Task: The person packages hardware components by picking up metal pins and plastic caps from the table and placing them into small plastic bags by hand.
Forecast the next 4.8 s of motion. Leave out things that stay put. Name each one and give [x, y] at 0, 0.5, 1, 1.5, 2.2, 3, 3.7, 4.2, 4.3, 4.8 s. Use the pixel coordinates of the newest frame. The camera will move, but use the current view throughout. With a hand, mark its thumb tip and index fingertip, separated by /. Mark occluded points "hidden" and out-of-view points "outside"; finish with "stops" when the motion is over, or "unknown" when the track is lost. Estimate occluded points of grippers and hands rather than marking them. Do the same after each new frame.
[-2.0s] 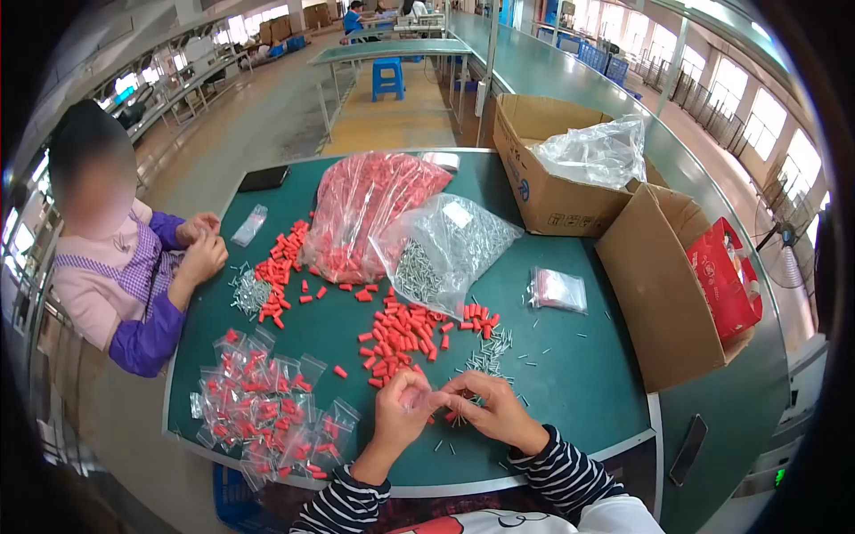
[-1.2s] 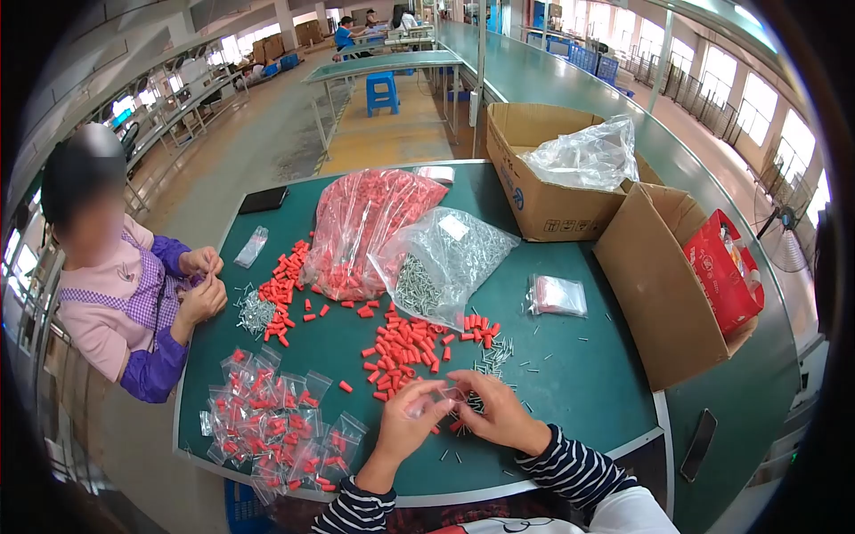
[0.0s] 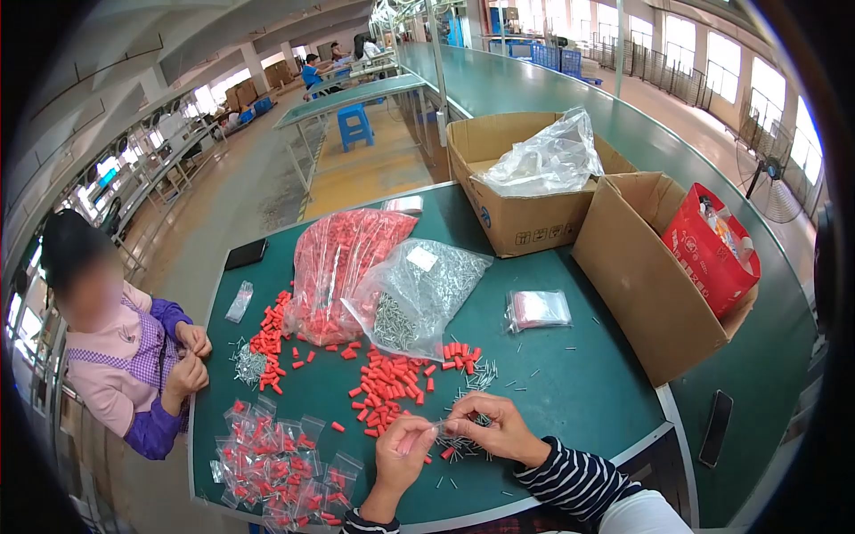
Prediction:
small clear zip bag: [442, 430] [460, 394] [329, 460] stops
left hand: [435, 432]/[431, 427] [419, 421]/[416, 413] [409, 416]/[421, 411] [461, 419]/[458, 403] [459, 423]/[463, 408] [456, 420]/[455, 411] [463, 428]/[458, 425] [459, 428]/[458, 421] [458, 426]/[457, 421] [444, 417]/[445, 410]
right hand: [453, 428]/[452, 422] [465, 399]/[463, 399] [454, 427]/[453, 417] [459, 446]/[457, 423] [468, 423]/[468, 420] [470, 413]/[466, 409] [466, 421]/[464, 408] [465, 421]/[463, 408] [465, 422]/[463, 407] [467, 425]/[474, 413]

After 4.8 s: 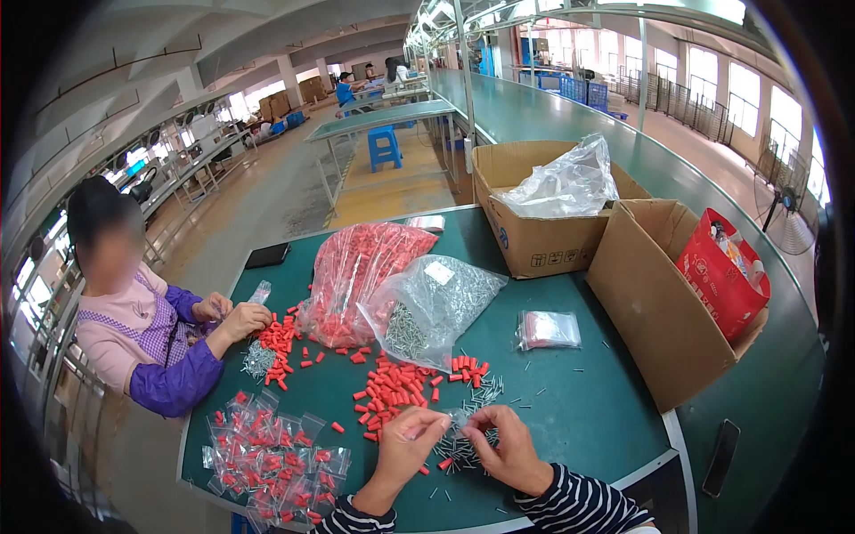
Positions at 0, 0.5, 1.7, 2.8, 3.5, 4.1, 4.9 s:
small clear zip bag: [458, 422] [454, 421] [461, 415] [451, 427] [439, 441] [403, 416] [406, 420]
left hand: [446, 424]/[447, 417] [460, 439]/[461, 433] [453, 429]/[450, 426] [463, 445]/[455, 406] [450, 453]/[443, 423] [422, 422]/[406, 402] [431, 429]/[412, 404]
right hand: [468, 433]/[476, 421] [467, 433]/[472, 418] [469, 442]/[460, 426] [476, 441]/[460, 429] [468, 451]/[451, 439] outside unknown

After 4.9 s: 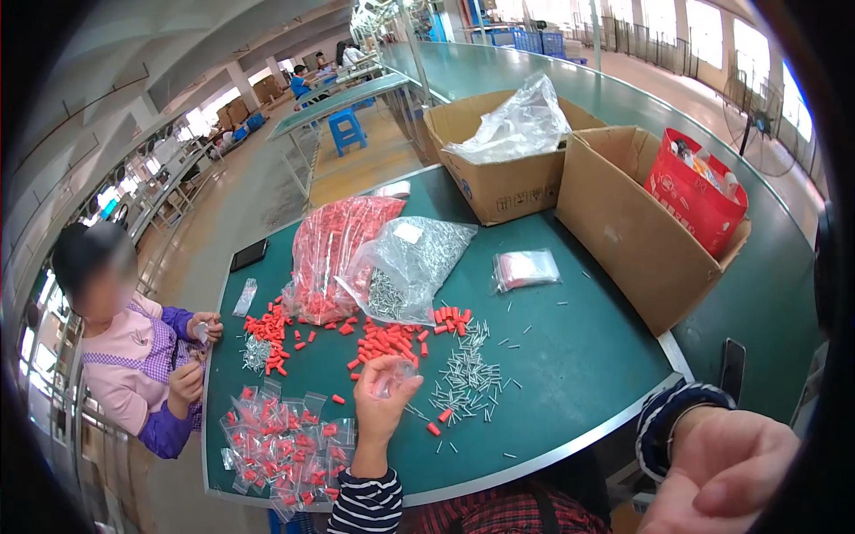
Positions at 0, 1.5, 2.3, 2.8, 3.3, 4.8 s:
small clear zip bag: [395, 376] [417, 380] [420, 381] stops
left hand: [420, 381]/[398, 360] [436, 388]/[418, 366] [439, 390]/[421, 368] stops

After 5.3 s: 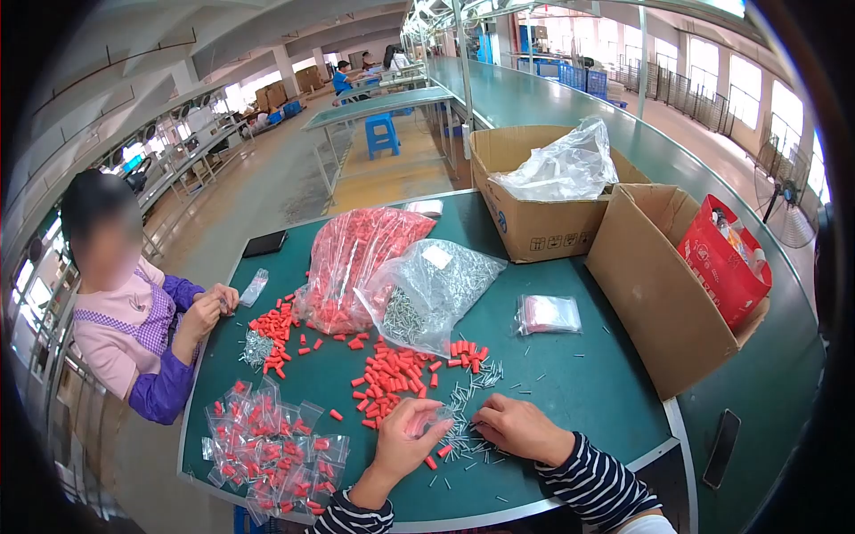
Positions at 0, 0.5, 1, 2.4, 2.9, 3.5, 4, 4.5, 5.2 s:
right hand: [481, 431]/[479, 421] [489, 423]/[490, 414] [488, 423]/[484, 412] [489, 428]/[491, 422] [471, 440]/[472, 415] [480, 427]/[481, 420] [479, 417]/[482, 407] [483, 402]/[479, 400] [491, 392]/[484, 393]

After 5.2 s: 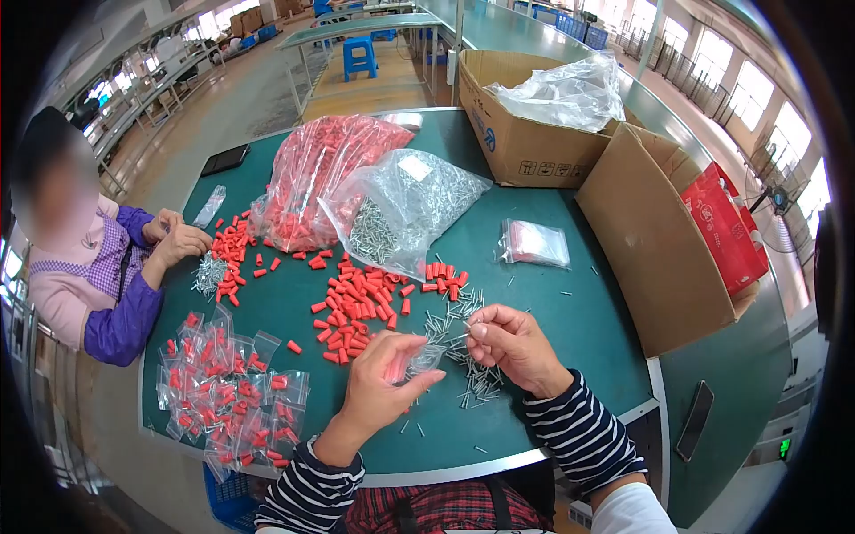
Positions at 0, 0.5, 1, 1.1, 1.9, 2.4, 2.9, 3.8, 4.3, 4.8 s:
small clear zip bag: [423, 360] [430, 370] [427, 367] [423, 362] [419, 358] [406, 355] [423, 353] [431, 352] [435, 329] hidden
small bunch of empty zip bags: hidden hidden hidden hidden hidden hidden [379, 358] [381, 360] [355, 349] [368, 359]
metal pin: [464, 328] [445, 359] hidden hidden hidden hidden hidden hidden hidden hidden
red plastic cap: hidden hidden hidden hidden [429, 335] [430, 350] [430, 363] [433, 357] [434, 340] hidden
left hand: [435, 376]/[421, 343] [442, 380]/[431, 348] [446, 380]/[428, 350] [443, 376]/[423, 345] [435, 370]/[414, 336] [430, 361]/[395, 342] [417, 352]/[409, 340] [415, 352]/[411, 346] [391, 334]/[390, 331] [390, 344]/[415, 325]
right hand: [477, 326]/[468, 326] [449, 366]/[448, 359] [458, 286]/[462, 266] [446, 290]/[446, 269] [434, 345]/[424, 326] [433, 379]/[423, 352] [437, 349]/[432, 343] [443, 350]/[442, 346] [446, 325]/[445, 321] [405, 369]/[411, 348]

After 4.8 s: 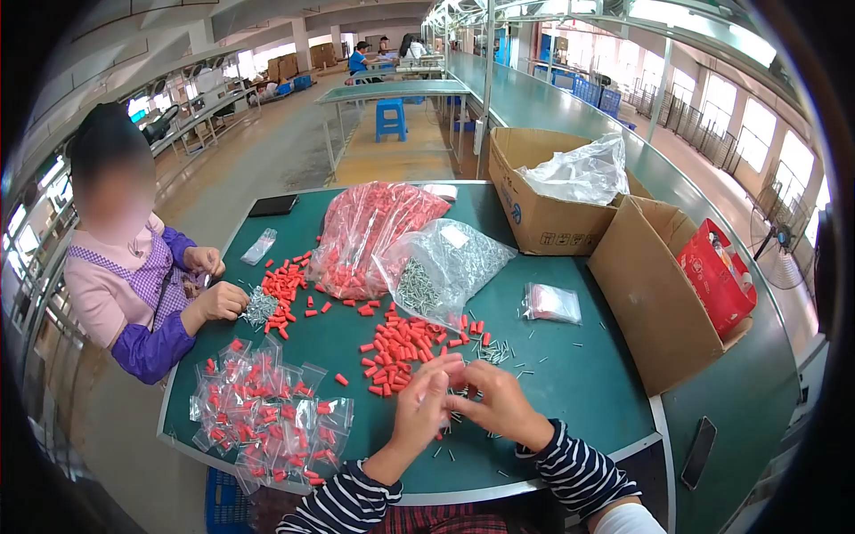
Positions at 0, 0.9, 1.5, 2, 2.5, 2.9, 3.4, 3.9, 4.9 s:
small bunch of empty zip bags: [416, 387] [438, 402] [424, 391] [432, 398] [423, 390] [425, 393] [429, 391] [422, 384] [435, 391]
left hand: [440, 372]/[458, 361] [422, 358]/[439, 355] [457, 385]/[455, 381] [462, 395]/[458, 392] [450, 384]/[451, 381] [447, 384]/[444, 384] [463, 410]/[460, 374] [457, 395]/[447, 364] [471, 403]/[463, 370]
right hand: [447, 396]/[453, 379] [470, 373]/[470, 370] [475, 373]/[475, 366] [470, 384]/[472, 381] [467, 387]/[472, 382] [472, 399]/[460, 383] [484, 395]/[475, 387] [488, 397]/[492, 387] [467, 390]/[465, 382]

